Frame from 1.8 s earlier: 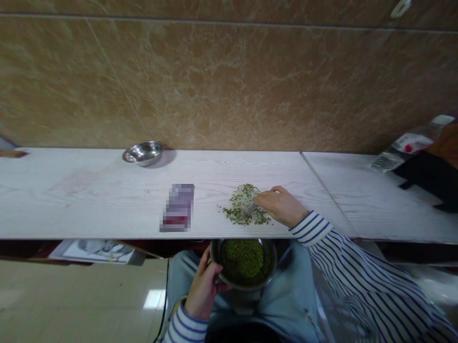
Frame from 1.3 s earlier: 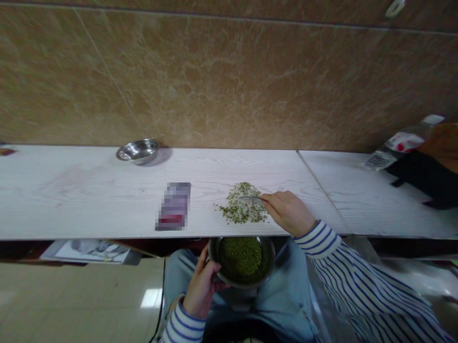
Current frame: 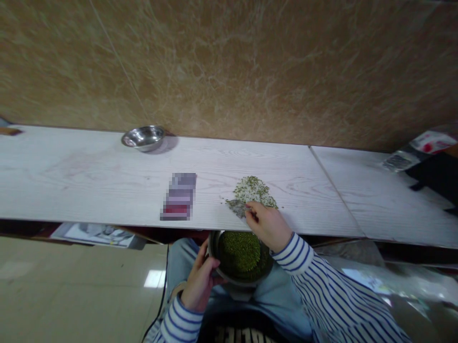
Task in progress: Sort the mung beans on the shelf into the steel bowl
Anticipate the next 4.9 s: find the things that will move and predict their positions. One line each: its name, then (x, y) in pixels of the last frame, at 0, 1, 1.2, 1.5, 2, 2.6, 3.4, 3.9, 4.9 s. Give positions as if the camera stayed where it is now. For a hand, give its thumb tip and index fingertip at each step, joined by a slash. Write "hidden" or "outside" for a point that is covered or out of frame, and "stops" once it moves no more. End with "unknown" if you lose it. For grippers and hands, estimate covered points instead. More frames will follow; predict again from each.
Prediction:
clear plastic scraper: (238, 207) (258, 203) (251, 207) (248, 213) (251, 214) (257, 216) (255, 222) (254, 225) (255, 215)
right hand: (248, 212)/(244, 206) (269, 209)/(266, 203) (264, 216)/(259, 211) (260, 221)/(254, 214) (263, 224)/(257, 216) (270, 227)/(266, 219) (271, 233)/(265, 225) (269, 236)/(263, 228) (267, 223)/(263, 218)

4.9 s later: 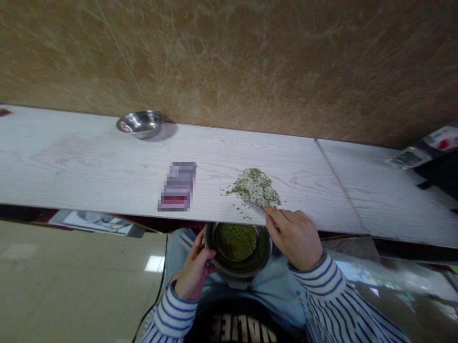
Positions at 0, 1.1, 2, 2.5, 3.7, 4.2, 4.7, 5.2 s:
clear plastic scraper: (257, 209) (241, 219) (240, 199) (241, 199) (239, 201) (240, 201) stops
right hand: (270, 217)/(265, 211) (258, 224)/(248, 219) (247, 207)/(246, 199) (250, 208)/(248, 200) (249, 208)/(247, 201) (250, 208)/(248, 201) (253, 205)/(251, 199) (251, 205)/(248, 197)

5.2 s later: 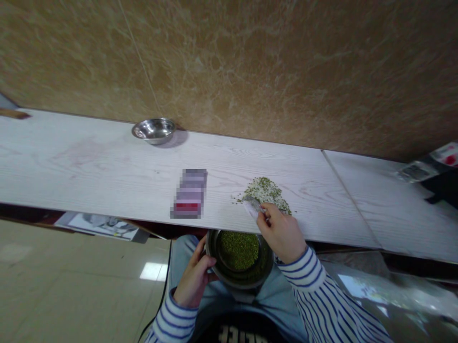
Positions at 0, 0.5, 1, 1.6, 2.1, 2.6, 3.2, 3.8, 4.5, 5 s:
steel bowl with mung beans: (240, 256) (239, 256) (239, 256) (236, 255) (235, 254) (234, 252) (227, 248) (227, 250) (228, 251) (235, 254)
clear plastic scraper: (253, 207) (252, 206) (252, 201) (251, 199) (251, 201) (251, 198) (234, 200) (231, 211) (222, 223) (233, 216)
left hand: (216, 258)/(210, 234) (215, 258)/(209, 234) (215, 257)/(210, 234) (212, 256)/(207, 233) (212, 257)/(207, 233) (210, 254)/(206, 231) (203, 248)/(199, 227) (203, 252)/(199, 228) (202, 255)/(199, 230) (210, 257)/(207, 232)
right hand: (262, 214)/(259, 206) (262, 213)/(258, 205) (261, 211)/(257, 203) (258, 206)/(256, 199) (258, 208)/(256, 202) (258, 204)/(257, 199) (246, 203)/(243, 198) (246, 214)/(240, 209) (238, 222)/(230, 220) (250, 221)/(243, 217)

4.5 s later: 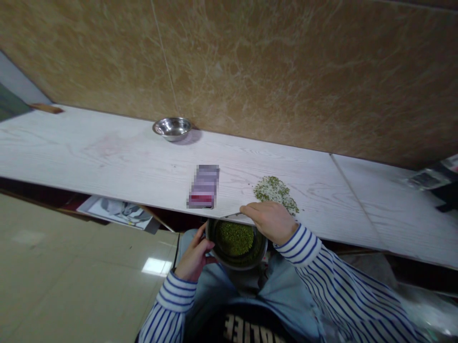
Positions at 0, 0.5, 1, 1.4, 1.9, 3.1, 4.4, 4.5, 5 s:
steel bowl with mung beans: (236, 243) (243, 246) (252, 247) (247, 246) (246, 246) (258, 250) stops
clear plastic scraper: (233, 215) (243, 209) (258, 214) (256, 169) (256, 173) (269, 198) (277, 214) stops
left hand: (213, 244)/(209, 222) (220, 246)/(217, 224) (230, 245)/(226, 225) (224, 244)/(220, 225) (223, 244)/(218, 225) (236, 245)/(231, 226) stops
right hand: (249, 215)/(240, 213) (259, 214)/(253, 210) (273, 223)/(269, 218) (265, 175)/(264, 172) (267, 169)/(264, 169) (280, 198)/(274, 197) (294, 225)/(286, 218) (297, 227)/(289, 220) (294, 223)/(287, 215)

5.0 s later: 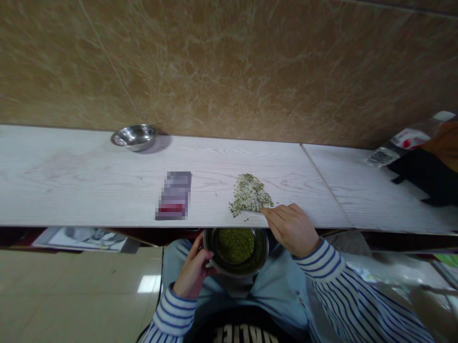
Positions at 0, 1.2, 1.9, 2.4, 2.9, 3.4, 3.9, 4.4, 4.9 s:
clear plastic scraper: (252, 214) (241, 214) (243, 215) (239, 214) (236, 223) (244, 218) (246, 214) (242, 213) (237, 211)
left hand: (212, 252)/(208, 231) (209, 253)/(206, 231) (213, 253)/(209, 231) (206, 258)/(202, 234) (207, 260)/(201, 236) (205, 260)/(201, 237) (205, 256)/(200, 233) stops
right hand: (267, 219)/(261, 212) (256, 222)/(250, 215) (259, 225)/(253, 216) (253, 224)/(246, 214) (251, 233)/(244, 222) (259, 229)/(252, 219) (258, 222)/(254, 213) (254, 224)/(249, 214) (249, 222)/(243, 212)

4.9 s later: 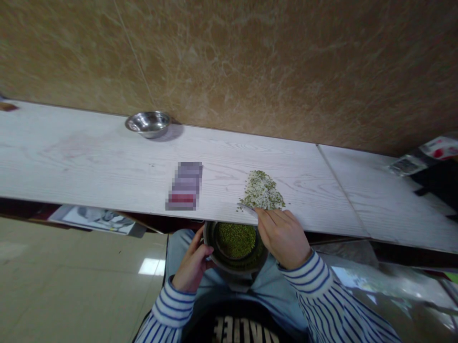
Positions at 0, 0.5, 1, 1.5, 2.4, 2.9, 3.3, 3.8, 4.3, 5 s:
steel bowl with mung beans: (237, 247) (233, 252) (242, 253) (245, 251) (251, 251) (255, 253) stops
clear plastic scraper: (248, 208) (241, 214) (257, 211) (257, 196) (258, 201) (274, 212) (280, 221) stops
left hand: (212, 248)/(208, 224) (208, 257)/(203, 231) (217, 254)/(212, 230) (222, 250)/(217, 229) (228, 250)/(222, 229) (230, 252)/(225, 230) (232, 253)/(227, 230) stops
right hand: (260, 220)/(254, 210) (257, 226)/(249, 216) (271, 224)/(265, 213) (270, 202)/(265, 194) (272, 211)/(264, 202) (292, 224)/(282, 213) (300, 232)/(289, 222) (301, 232)/(291, 221) (299, 231)/(288, 220) (298, 234)/(289, 223)

